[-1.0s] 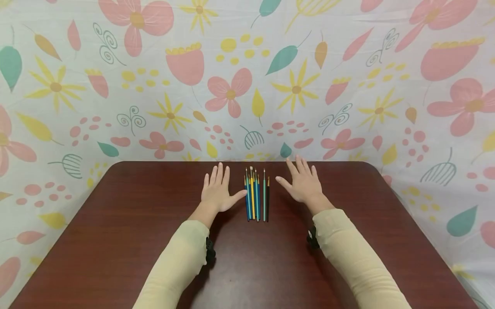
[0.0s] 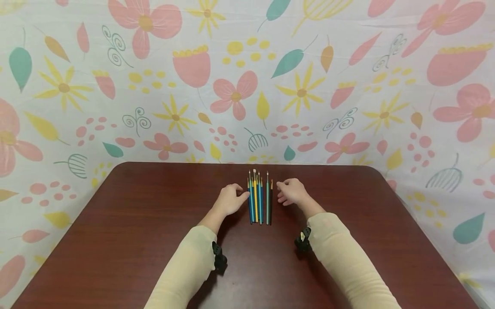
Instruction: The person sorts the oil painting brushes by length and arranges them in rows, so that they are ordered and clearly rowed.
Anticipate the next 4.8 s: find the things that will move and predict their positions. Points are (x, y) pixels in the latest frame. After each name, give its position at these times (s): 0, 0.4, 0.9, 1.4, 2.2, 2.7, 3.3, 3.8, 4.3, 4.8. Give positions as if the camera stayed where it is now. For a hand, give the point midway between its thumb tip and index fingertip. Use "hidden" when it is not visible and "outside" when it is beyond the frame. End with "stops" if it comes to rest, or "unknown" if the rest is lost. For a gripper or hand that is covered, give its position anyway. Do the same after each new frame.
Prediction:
right hand: (285, 186) (280, 197) (273, 196) stops

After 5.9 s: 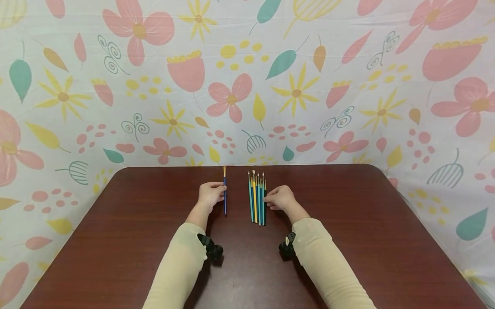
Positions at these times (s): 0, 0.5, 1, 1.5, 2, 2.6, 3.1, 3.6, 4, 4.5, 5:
short dark blue paintbrush: (225, 191) (208, 188) (197, 186) stops
left hand: (233, 185) (215, 183) (205, 181) (204, 180) (204, 181) (204, 180) (204, 181) (203, 180) (203, 178) (219, 179) (233, 183)

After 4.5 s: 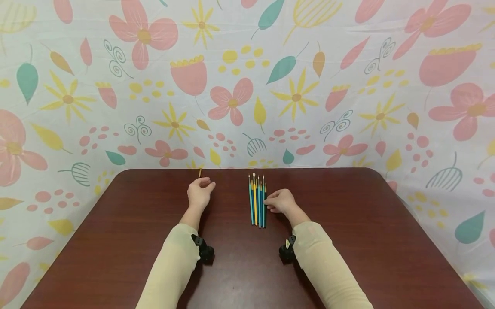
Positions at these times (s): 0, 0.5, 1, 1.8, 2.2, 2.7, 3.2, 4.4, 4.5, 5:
long mint green paintbrush: (251, 203) (251, 203) (251, 203) (251, 202) (252, 202) (252, 202) (250, 202) (240, 202) (239, 203) (228, 209)
left hand: (220, 181) (233, 186) (244, 186) (253, 188) (258, 191) (261, 194) (261, 194) (249, 192) (247, 192) (236, 197)

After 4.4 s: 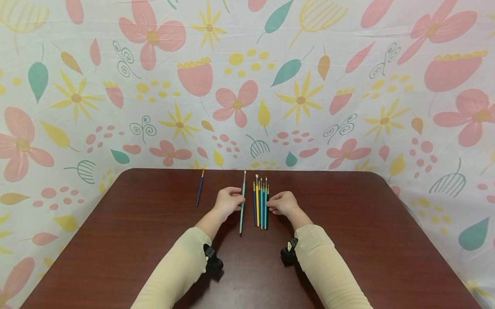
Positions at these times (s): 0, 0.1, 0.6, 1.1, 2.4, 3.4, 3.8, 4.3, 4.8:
long mint green paintbrush: (243, 203) (241, 204) (230, 210) (219, 215) (193, 237) (189, 240) stops
left hand: (251, 193) (250, 193) (239, 198) (227, 202) (203, 223) (199, 226) stops

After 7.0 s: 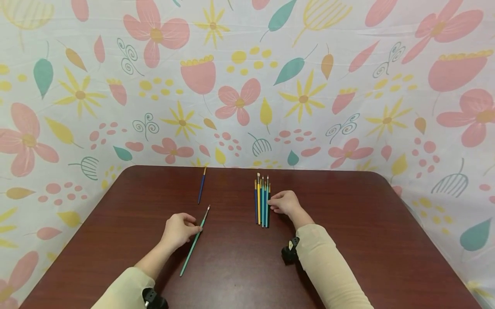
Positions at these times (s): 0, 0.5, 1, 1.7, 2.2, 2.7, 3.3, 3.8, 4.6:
left hand: (206, 225) (203, 224) (202, 223) (206, 212) (227, 202) (246, 196) (258, 189) (264, 194) (267, 198)

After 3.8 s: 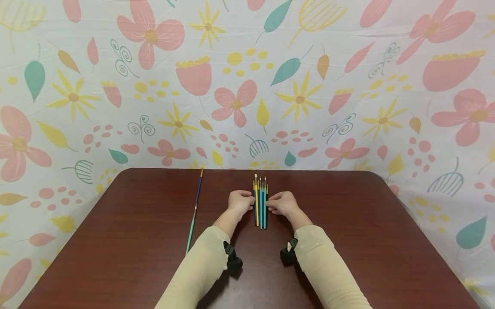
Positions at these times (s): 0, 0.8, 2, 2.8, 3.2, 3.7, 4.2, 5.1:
short dark blue paintbrush: (254, 203) (254, 205) (246, 198) (227, 189) (214, 186) (197, 185) stops
left hand: (261, 195) (264, 199) (253, 190) (235, 184) (221, 181) (203, 180) (201, 183) (202, 185)

